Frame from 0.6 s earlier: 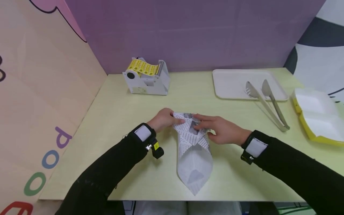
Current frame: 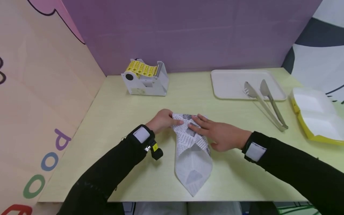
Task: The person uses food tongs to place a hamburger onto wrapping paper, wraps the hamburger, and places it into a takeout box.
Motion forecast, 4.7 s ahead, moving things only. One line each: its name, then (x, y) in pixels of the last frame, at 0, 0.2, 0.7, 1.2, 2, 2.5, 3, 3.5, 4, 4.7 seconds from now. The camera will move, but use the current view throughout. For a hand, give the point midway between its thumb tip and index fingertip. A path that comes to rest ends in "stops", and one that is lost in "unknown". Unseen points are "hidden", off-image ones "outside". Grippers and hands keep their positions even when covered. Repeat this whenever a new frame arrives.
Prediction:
left hand: (180, 121) (179, 119) (196, 122) (196, 125) (195, 123) (194, 126) (193, 128) (192, 131) (192, 123) (188, 142)
right hand: (202, 133) (203, 132) (204, 130) (198, 150) (201, 155) (204, 135) (199, 123) stops

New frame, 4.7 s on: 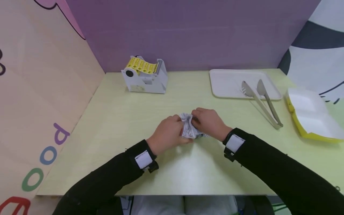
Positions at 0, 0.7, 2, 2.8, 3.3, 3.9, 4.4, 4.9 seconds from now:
left hand: (187, 139) (185, 131) (177, 122) (185, 130) (182, 127) (176, 122) (188, 119) (196, 120)
right hand: (195, 120) (196, 117) (195, 112) (196, 113) (196, 114) (197, 113) (197, 112) (197, 110)

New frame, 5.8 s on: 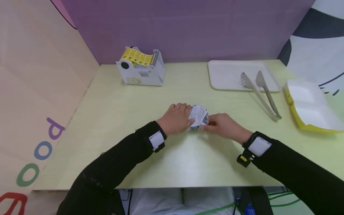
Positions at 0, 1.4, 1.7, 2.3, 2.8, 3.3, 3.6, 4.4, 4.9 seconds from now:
hamburger in newsprint wrapping paper: (195, 118) (190, 125) (187, 127) (181, 129) (183, 127) (182, 122) (181, 123) (181, 124) (186, 123)
left hand: (193, 114) (191, 121) (188, 126) (184, 114) (187, 115) (184, 116) (184, 118) (181, 117) (189, 114)
right hand: (205, 129) (205, 118) (192, 118) (191, 123) (193, 120) (190, 118) (189, 119) (186, 119) (192, 118)

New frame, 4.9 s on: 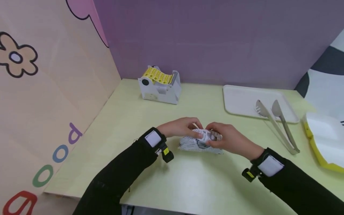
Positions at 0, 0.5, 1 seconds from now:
left hand: (203, 133) (185, 102) unknown

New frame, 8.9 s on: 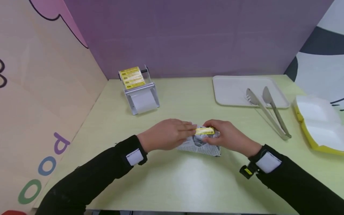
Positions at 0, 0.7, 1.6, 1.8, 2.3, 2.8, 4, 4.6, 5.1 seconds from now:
left hand: (191, 136) (192, 135) (201, 138) (200, 138) (201, 137) (200, 136) (189, 135) (193, 136) (190, 134)
right hand: (204, 133) (204, 134) (205, 133) (208, 132) (209, 138) (205, 140) (206, 135) (204, 133) (204, 136)

